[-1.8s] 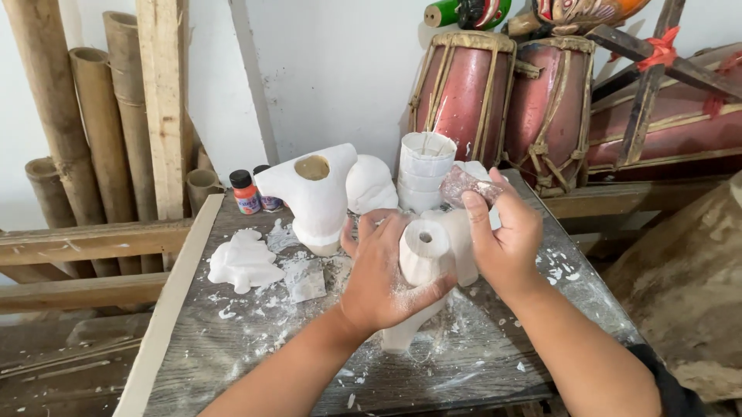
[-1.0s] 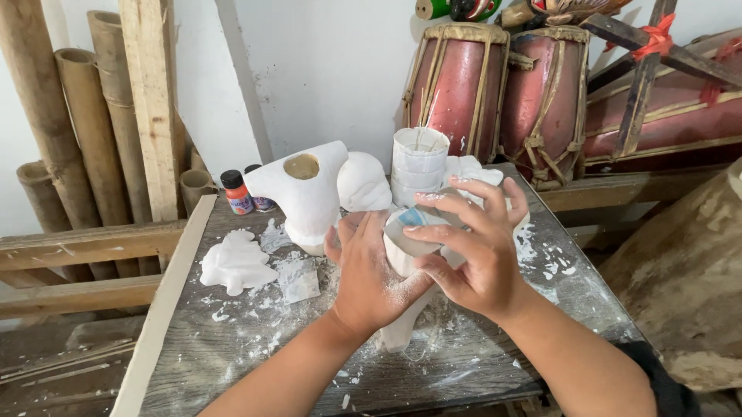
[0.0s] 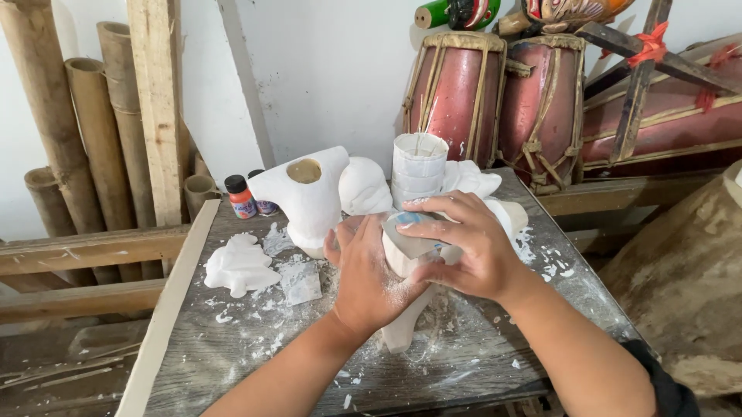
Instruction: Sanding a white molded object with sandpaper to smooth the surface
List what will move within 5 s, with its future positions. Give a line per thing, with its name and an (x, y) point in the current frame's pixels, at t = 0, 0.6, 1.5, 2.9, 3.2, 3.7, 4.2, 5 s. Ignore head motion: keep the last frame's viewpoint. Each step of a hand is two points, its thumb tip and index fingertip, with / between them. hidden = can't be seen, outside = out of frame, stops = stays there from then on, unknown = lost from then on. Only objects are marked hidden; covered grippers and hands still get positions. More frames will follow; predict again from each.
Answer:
sandpaper with blue-printed backing: (415, 231) (450, 204) (425, 197) (407, 218) (403, 222) (407, 222) (412, 229) (425, 216)
left hand: (437, 273)/(399, 228) (449, 267)/(401, 227) (445, 268)/(399, 234) (449, 272)/(402, 233) (452, 272)/(403, 232) (451, 274)/(401, 230) (440, 280)/(387, 237) (439, 273)/(385, 237)
right hand: (406, 279)/(402, 232) (432, 209)/(438, 201) (430, 235)/(453, 217) (444, 244)/(421, 246) (451, 240)/(424, 246) (437, 248)/(422, 227) (411, 273)/(395, 264) (420, 253)/(405, 256)

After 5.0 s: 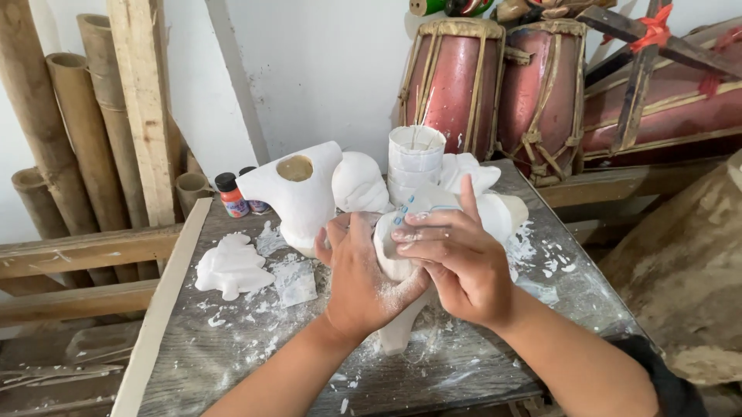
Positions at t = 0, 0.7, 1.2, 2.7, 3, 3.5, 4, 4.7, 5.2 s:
sandpaper with blue-printed backing: (420, 217) (422, 206) (424, 199) (427, 207) (430, 203) (489, 166) (428, 206) (429, 202) (425, 231)
left hand: (435, 276)/(378, 238) (438, 272)/(379, 234) (438, 274)/(381, 239) (435, 279)/(381, 234) (436, 276)/(380, 235) (436, 271)/(382, 233) (442, 277)/(385, 238) (436, 276)/(384, 235) (444, 295)/(390, 250)
right hand: (415, 256)/(399, 258) (433, 210)/(420, 214) (424, 227)/(412, 237) (429, 239)/(416, 253) (432, 227)/(416, 239) (500, 170)/(483, 173) (432, 228)/(418, 231) (428, 222)/(418, 225) (417, 268)/(404, 269)

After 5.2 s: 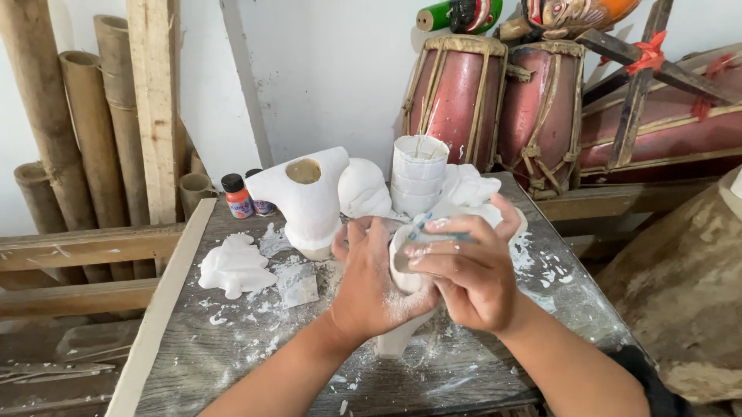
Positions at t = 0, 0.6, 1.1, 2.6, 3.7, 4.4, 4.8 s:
sandpaper with blue-printed backing: (431, 234) (425, 216) (419, 224) (424, 227) (439, 220) (430, 223) (432, 219)
left hand: (447, 298)/(395, 253) (448, 299)/(411, 244) (451, 309)/(405, 227) (452, 300)/(405, 237) stops
right hand: (423, 270)/(410, 270) (437, 238)/(421, 250) (428, 257)/(416, 268) (437, 243)/(423, 252) (436, 249)/(424, 259) (439, 238)/(431, 252) (447, 220)/(435, 231)

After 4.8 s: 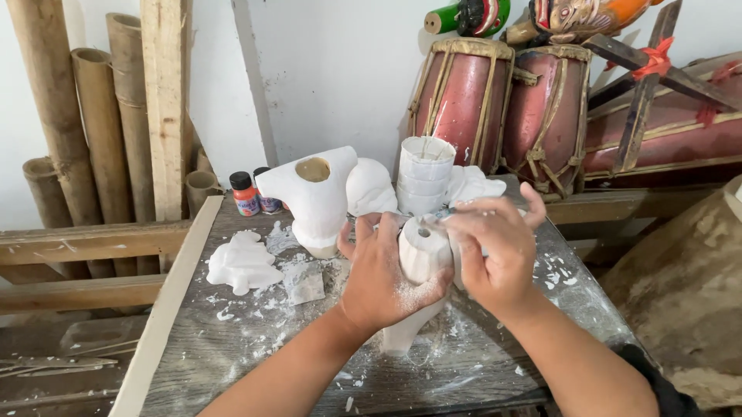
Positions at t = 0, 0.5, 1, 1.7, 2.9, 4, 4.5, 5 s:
white molded torso with narrow hole: (419, 275) (417, 275) (418, 274) (418, 273) (412, 271) (400, 266) stops
sandpaper with blue-printed backing: (441, 219) (448, 220) (443, 213) (447, 222) (441, 222) (424, 226) (433, 225) (429, 224)
left hand: (455, 286)/(408, 237) (453, 283)/(408, 234) (447, 283)/(403, 216) (442, 278)/(409, 205) (435, 264)/(389, 214) (413, 239)/(379, 210) (427, 252)/(394, 221) (422, 251)/(389, 218)
right hand: (456, 221)/(444, 231) (452, 212)/(447, 217) (441, 207)/(432, 214) (439, 213)/(429, 218) (434, 212)/(422, 213) (435, 233)/(412, 211) (444, 234)/(419, 218) (433, 232)/(428, 265)

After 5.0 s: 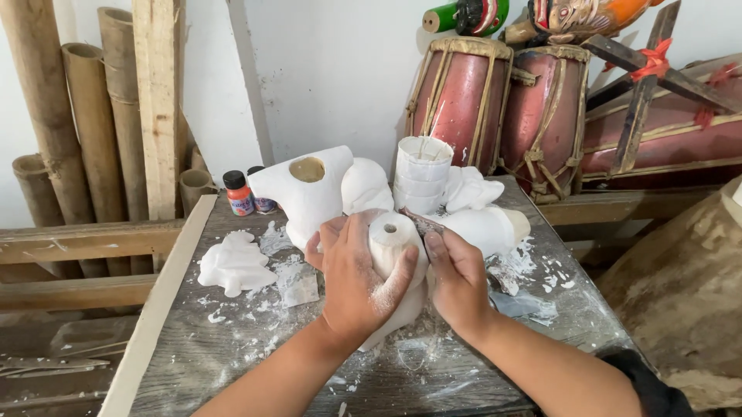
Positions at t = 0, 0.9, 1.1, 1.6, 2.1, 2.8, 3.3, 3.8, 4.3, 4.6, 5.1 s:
right hand: (428, 236)/(423, 270) (439, 245)/(417, 263) (432, 230)/(419, 262) (436, 235)/(422, 264) (433, 228)/(404, 251) (445, 245)/(433, 281) (430, 233)/(416, 267) (431, 236)/(423, 269) (446, 249)/(451, 286) (447, 251)/(434, 285) (434, 239)/(420, 265)

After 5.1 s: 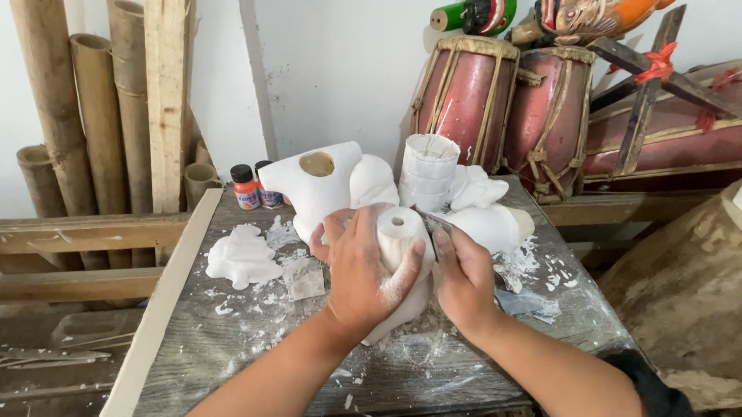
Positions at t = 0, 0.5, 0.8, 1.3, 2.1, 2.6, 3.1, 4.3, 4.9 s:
left hand: (425, 250)/(389, 214) (422, 249)/(387, 211) (420, 247)/(385, 212) (429, 255)/(396, 217) (427, 254)/(392, 215) (426, 251)/(392, 215) (433, 260)/(399, 218) (438, 263)/(405, 217) (435, 261)/(413, 207)
right hand: (440, 234)/(426, 259) (437, 229)/(426, 258) (440, 241)/(421, 246) (437, 217)/(414, 239) (434, 222)/(415, 238) (440, 223)/(414, 218) (456, 239)/(437, 263) (454, 227)/(424, 220) (454, 232)/(441, 263)

